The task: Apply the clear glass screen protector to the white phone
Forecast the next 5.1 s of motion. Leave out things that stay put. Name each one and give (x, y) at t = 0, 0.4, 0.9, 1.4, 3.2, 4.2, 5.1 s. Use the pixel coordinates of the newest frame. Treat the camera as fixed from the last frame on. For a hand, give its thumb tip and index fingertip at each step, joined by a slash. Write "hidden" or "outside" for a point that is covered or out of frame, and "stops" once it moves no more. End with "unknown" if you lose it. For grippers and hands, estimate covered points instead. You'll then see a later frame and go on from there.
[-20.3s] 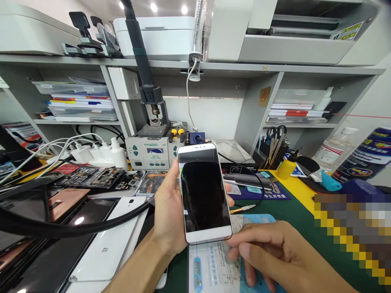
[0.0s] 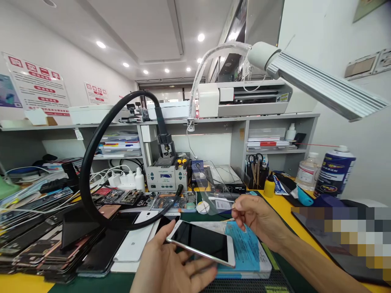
white smartphone: (201, 242) (214, 245) stops
clear glass screen protector: (217, 194) (214, 196) (211, 205) (210, 231) (193, 240) (212, 234) (215, 243)
left hand: (182, 220)/(198, 229) (190, 235)/(218, 264) (188, 246)/(211, 269) (182, 249)/(190, 231) (199, 246)/(175, 202) unknown
right hand: (234, 205)/(237, 211) (233, 208)/(237, 215) (232, 213)/(236, 220) (234, 227)/(240, 231) (225, 285)/(207, 221) (247, 220)/(234, 201) (255, 264)/(236, 222)

